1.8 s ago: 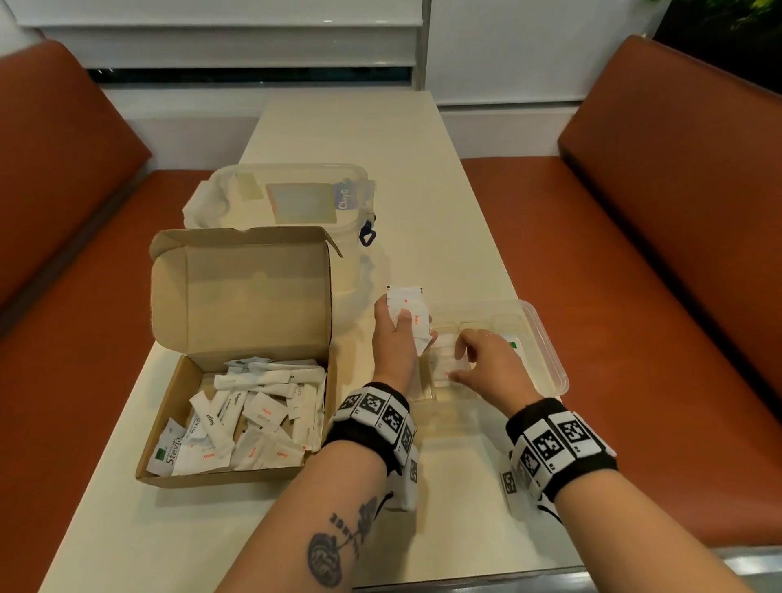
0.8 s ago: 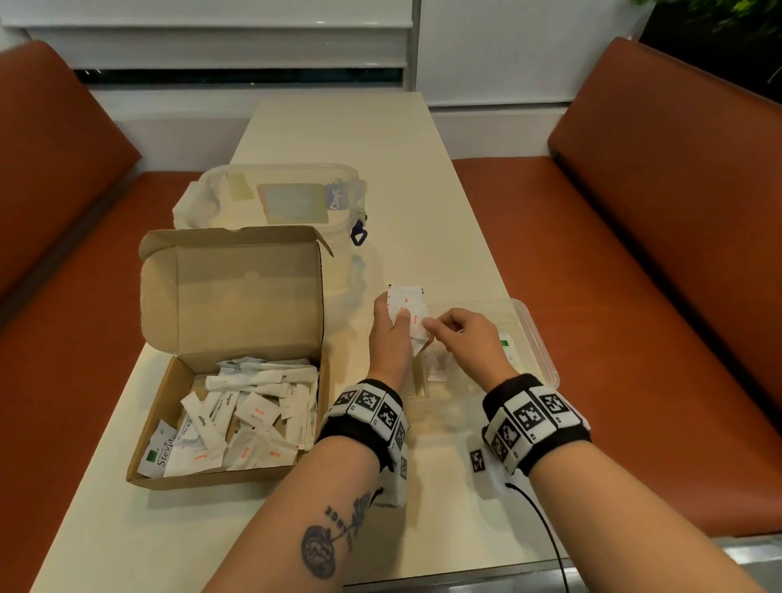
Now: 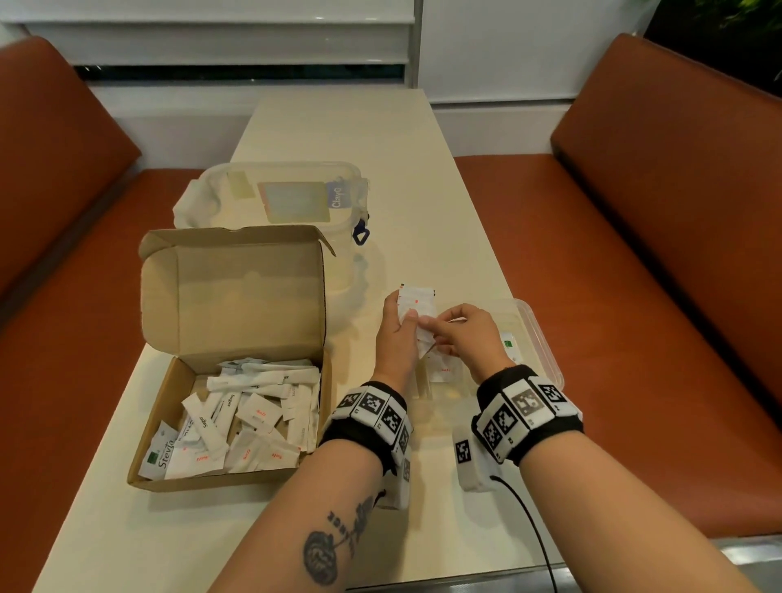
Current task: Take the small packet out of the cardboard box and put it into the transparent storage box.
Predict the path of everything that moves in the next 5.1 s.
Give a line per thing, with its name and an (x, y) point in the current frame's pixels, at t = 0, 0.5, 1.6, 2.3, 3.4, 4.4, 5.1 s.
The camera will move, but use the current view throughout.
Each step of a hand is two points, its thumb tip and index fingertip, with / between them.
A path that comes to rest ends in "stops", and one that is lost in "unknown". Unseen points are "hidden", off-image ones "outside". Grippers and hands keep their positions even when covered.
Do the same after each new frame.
stack of white packets: (417, 313) (415, 311) (417, 312) (417, 312) (404, 305) stops
small white packet with orange print: (423, 318) (426, 318) (442, 361) hidden hidden hidden hidden
small white packet with orange print: hidden hidden hidden hidden (440, 337) (443, 338) (439, 357)
left hand: (409, 312)/(402, 287) (407, 313)/(401, 289) (407, 309)/(399, 287) (408, 310)/(401, 287) (398, 308)/(390, 286) (399, 307)/(385, 284) (399, 305)/(383, 282)
right hand: (419, 319)/(438, 321) (430, 321)/(438, 321) (448, 369)/(446, 367) (446, 343)/(445, 346) (455, 337)/(451, 330) (455, 332)/(452, 324) (444, 364)/(441, 362)

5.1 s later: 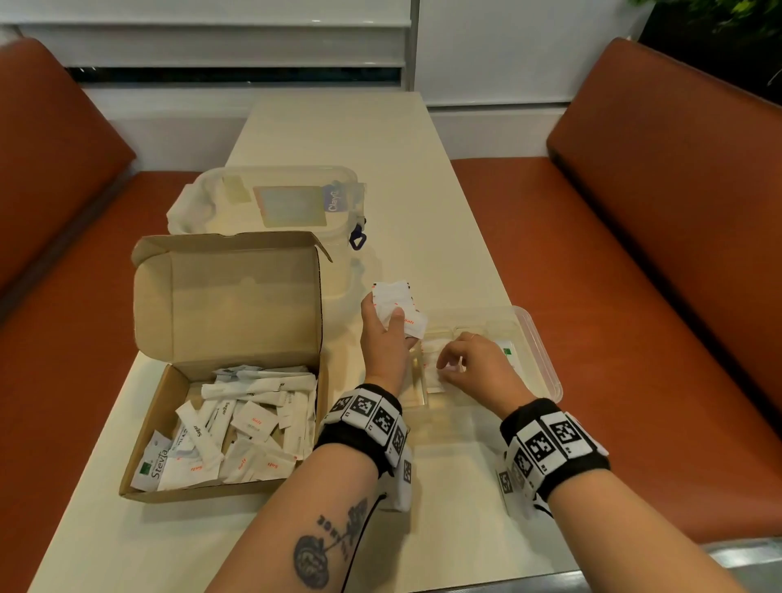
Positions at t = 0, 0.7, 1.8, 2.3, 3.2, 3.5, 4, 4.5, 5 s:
small white packet with orange print: (412, 324) (417, 326) (437, 365) (437, 370) hidden hidden hidden hidden hidden
small white packet with orange print: hidden hidden hidden hidden (411, 324) (415, 324) (438, 357) (438, 370) (435, 374)
right hand: (441, 370)/(438, 368) (435, 331)/(445, 333) (442, 373)/(450, 375) (446, 380)/(460, 369) (410, 335)/(419, 322) (426, 316)/(424, 320) (453, 352)/(453, 357) (448, 370)/(452, 366) (441, 383)/(451, 365)

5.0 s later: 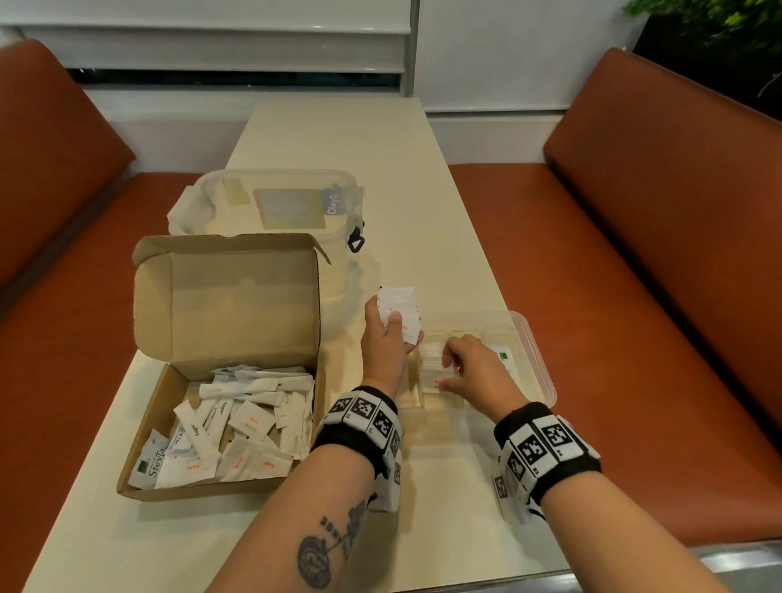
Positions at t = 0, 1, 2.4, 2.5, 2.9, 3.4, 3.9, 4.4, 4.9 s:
small white packet with orange print: hidden (420, 345) (434, 367) (433, 367) (434, 370) (435, 371) hidden hidden hidden
small white packet with orange print: hidden hidden hidden hidden hidden hidden hidden (415, 336) (435, 359)
right hand: (437, 385)/(447, 367) (430, 341)/(431, 340) (449, 376)/(448, 368) (449, 374)/(449, 370) (437, 376)/(439, 354) (436, 372)/(437, 355) (433, 349)/(437, 336) (423, 338)/(430, 327) (447, 366)/(451, 367)

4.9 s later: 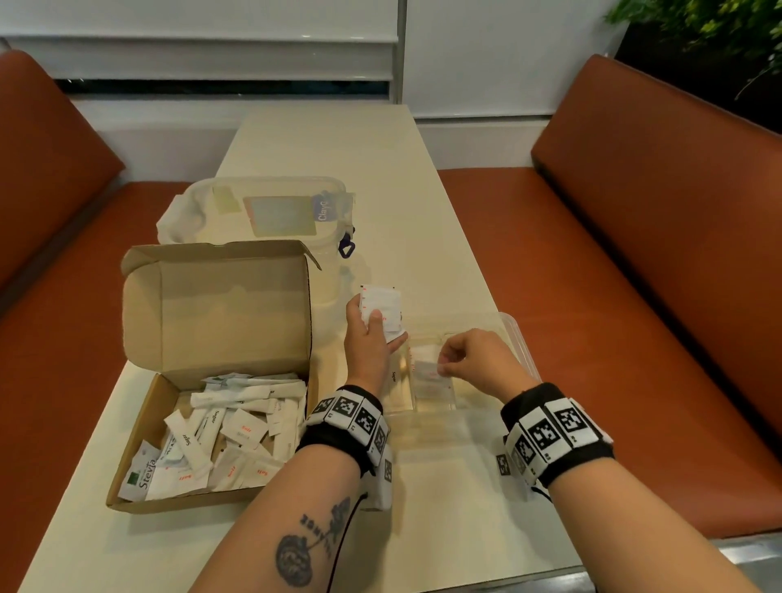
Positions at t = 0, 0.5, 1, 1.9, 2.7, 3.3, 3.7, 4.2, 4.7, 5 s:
stack of white packets: (382, 311) (384, 312) (386, 313) (399, 321) (392, 319) (393, 319) (394, 320) (399, 322) stops
small white packet with orange print: hidden hidden hidden (407, 335) (429, 355) (428, 372) (427, 375) hidden hidden hidden
left hand: (373, 312)/(363, 293) (372, 314)/(364, 294) (375, 314)/(369, 294) (397, 324)/(390, 302) (381, 320)/(376, 302) (381, 321)/(376, 303) (383, 322)/(377, 304) (388, 323)/(384, 304) (405, 327)/(396, 305) (398, 321)/(393, 304)
right hand: (439, 369)/(443, 370) (438, 381)/(441, 373) (432, 389)/(447, 383) (408, 343)/(420, 329) (439, 356)/(441, 353) (433, 390)/(445, 387) (438, 391)/(446, 376) (425, 362)/(440, 359) (413, 329)/(428, 320) (419, 327)/(424, 328)

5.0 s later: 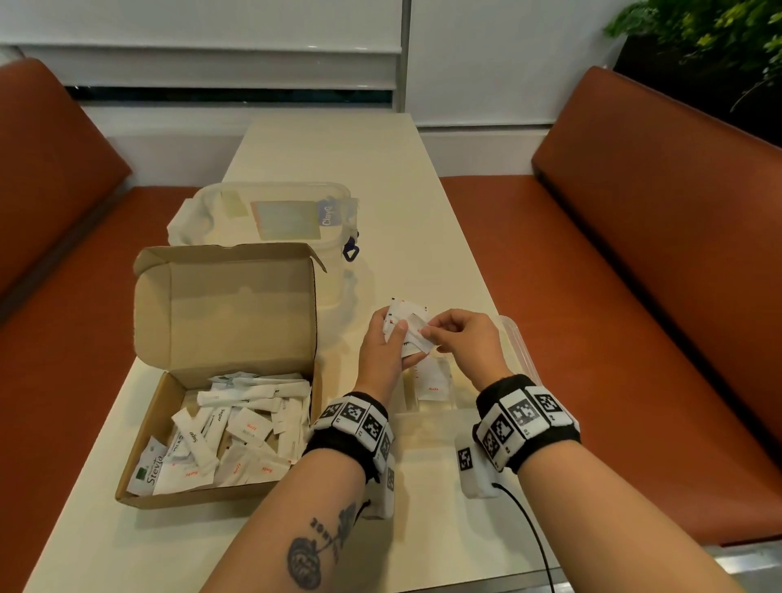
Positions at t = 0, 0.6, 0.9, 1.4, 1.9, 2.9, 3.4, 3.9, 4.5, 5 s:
small white packet with orange print: (418, 335) (432, 364) (428, 371) (428, 375) hidden hidden hidden hidden hidden hidden
small white packet with orange print: hidden hidden hidden hidden (415, 328) (435, 358) (429, 373) (428, 377) hidden hidden
left hand: (401, 322)/(397, 306) (392, 324)/(386, 305) (392, 324)/(387, 305) (394, 325)/(390, 306) (399, 325)/(395, 305) (400, 323)/(391, 302) (402, 324)/(393, 303) (404, 325)/(394, 304) (411, 327)/(412, 304) (409, 325)/(412, 304)
right hand: (422, 329)/(427, 330) (436, 368)/(440, 368) (432, 385)/(436, 382) (431, 392)/(446, 372) (426, 340)/(440, 345) (442, 352)/(447, 352) (432, 391)/(446, 384) (432, 390)/(445, 379) (424, 334)/(436, 339) (426, 330)/(441, 336)

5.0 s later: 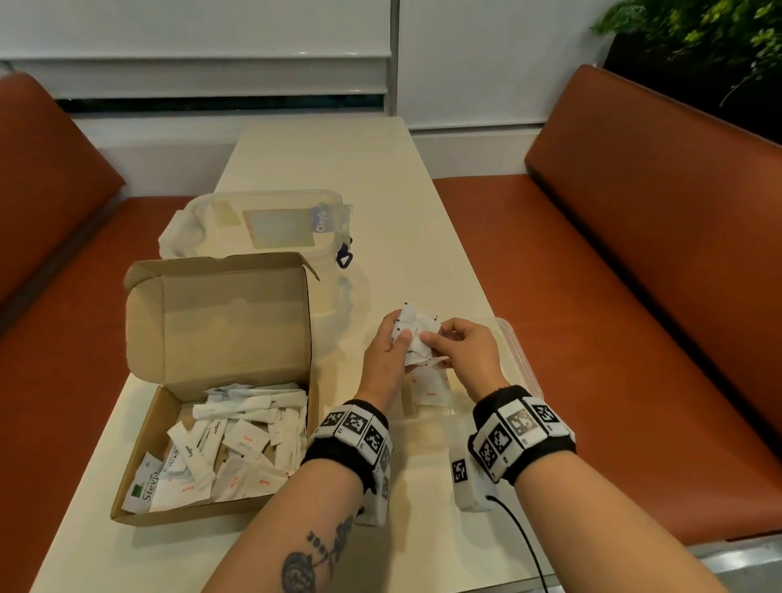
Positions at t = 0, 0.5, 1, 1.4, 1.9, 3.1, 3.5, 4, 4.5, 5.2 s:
stack of white packets: (414, 331) (391, 322) (394, 324) (396, 324) (396, 326) (394, 336) (428, 340) (444, 348) (425, 354) (408, 338)
transparent storage box with compartments: (453, 381) (453, 381) (453, 381) (453, 381) (453, 381) (445, 391) (438, 393) stops
small white packet with orange print: (422, 340) (422, 376) (420, 388) (420, 383) (418, 387) hidden hidden hidden hidden hidden
small white packet with black print: hidden hidden hidden hidden hidden hidden hidden hidden (435, 344) (450, 362)
left hand: (404, 331)/(407, 309) (382, 322)/(376, 301) (383, 324)/(378, 304) (384, 326)/(380, 305) (385, 325)/(381, 306) (385, 337)/(381, 315) (419, 337)/(419, 320) (440, 354)/(446, 326) (430, 359)/(427, 334) (410, 340)/(407, 319)
right hand: (422, 335)/(436, 341) (429, 368)/(425, 365) (424, 383)/(416, 379) (421, 384)/(414, 388) (425, 395)/(427, 383) (415, 387)/(436, 386) (419, 367)/(432, 304) (439, 354)/(440, 326) (445, 339)/(451, 341) (461, 350)/(456, 354)

